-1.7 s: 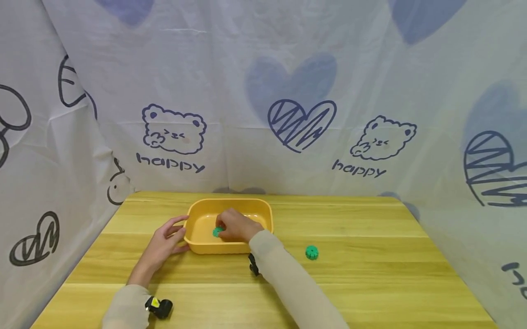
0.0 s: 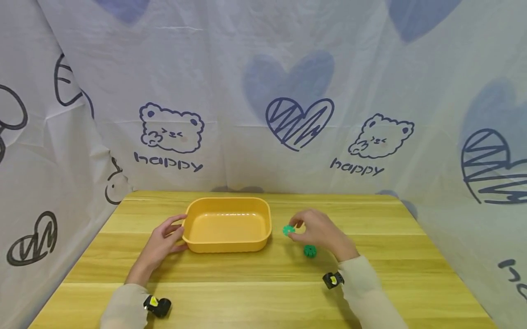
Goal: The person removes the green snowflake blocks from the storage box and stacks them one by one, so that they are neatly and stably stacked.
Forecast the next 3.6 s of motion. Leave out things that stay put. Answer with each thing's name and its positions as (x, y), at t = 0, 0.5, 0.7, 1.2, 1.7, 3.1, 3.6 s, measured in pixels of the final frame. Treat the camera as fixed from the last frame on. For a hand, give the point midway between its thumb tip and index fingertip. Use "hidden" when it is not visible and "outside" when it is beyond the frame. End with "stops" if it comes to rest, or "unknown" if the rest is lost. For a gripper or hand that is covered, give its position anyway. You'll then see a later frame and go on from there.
green snowflake block: (289, 230) (309, 242) (310, 243) stops
right hand: (287, 229) (305, 239) (306, 241) (307, 243) (307, 245) (307, 245) (310, 225)

